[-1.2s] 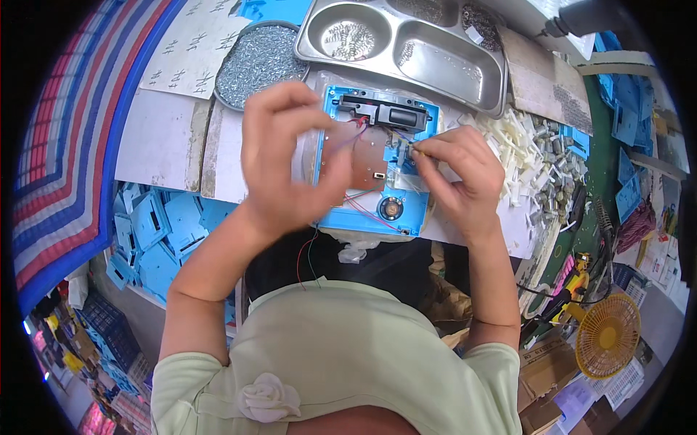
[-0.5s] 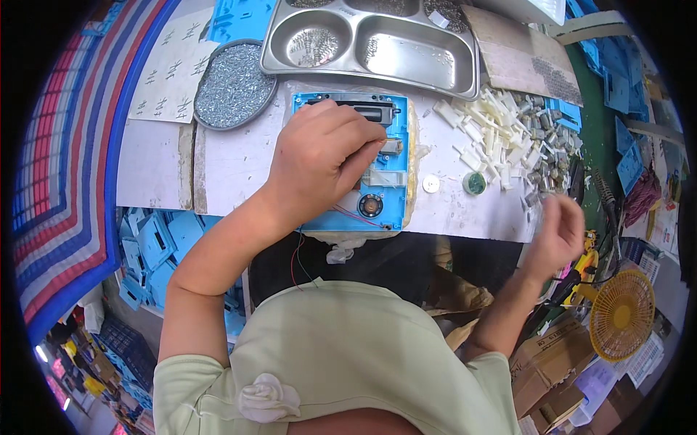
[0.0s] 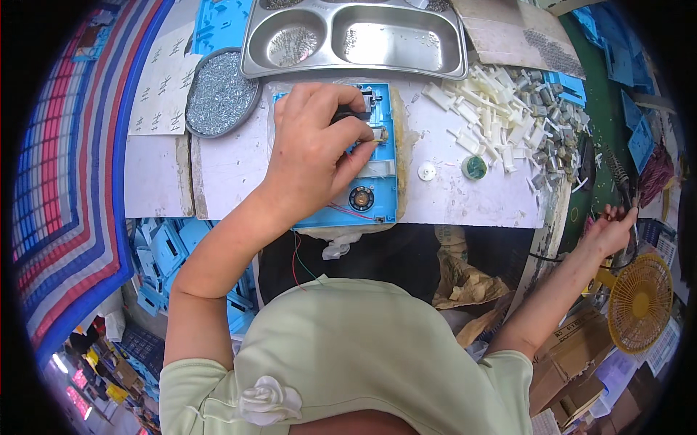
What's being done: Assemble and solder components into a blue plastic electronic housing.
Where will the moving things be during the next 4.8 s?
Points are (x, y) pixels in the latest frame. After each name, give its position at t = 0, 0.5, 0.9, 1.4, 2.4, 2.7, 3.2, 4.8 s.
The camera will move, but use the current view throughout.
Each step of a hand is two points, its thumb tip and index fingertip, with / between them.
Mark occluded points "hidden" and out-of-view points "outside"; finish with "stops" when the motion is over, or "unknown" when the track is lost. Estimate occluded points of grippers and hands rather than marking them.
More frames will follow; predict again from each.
black-handled soldering iron: (629, 211) (530, 214) (439, 176) (435, 170) (441, 172) (441, 171) (451, 169) (443, 167)
right hand: (632, 212)/(630, 205) (544, 235)/(550, 218) (435, 213)/(452, 196) (430, 210)/(447, 194) (436, 210)/(454, 193) (436, 209)/(454, 192) (442, 210)/(462, 193) (429, 211)/(441, 195)

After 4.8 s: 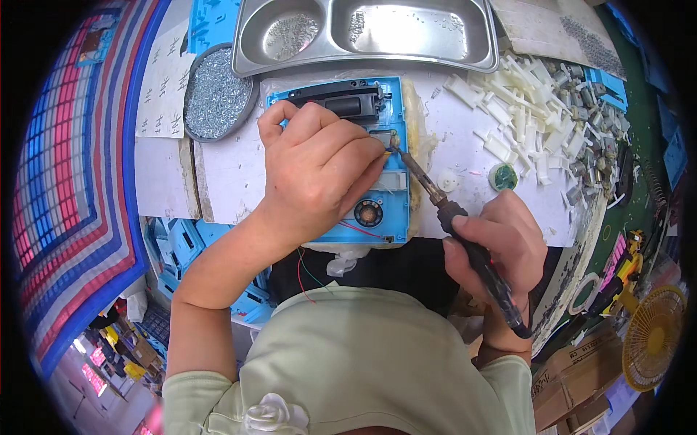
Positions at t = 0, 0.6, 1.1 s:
right hand: (446, 231)/(459, 219) (454, 232)/(471, 220) (458, 232)/(476, 220)

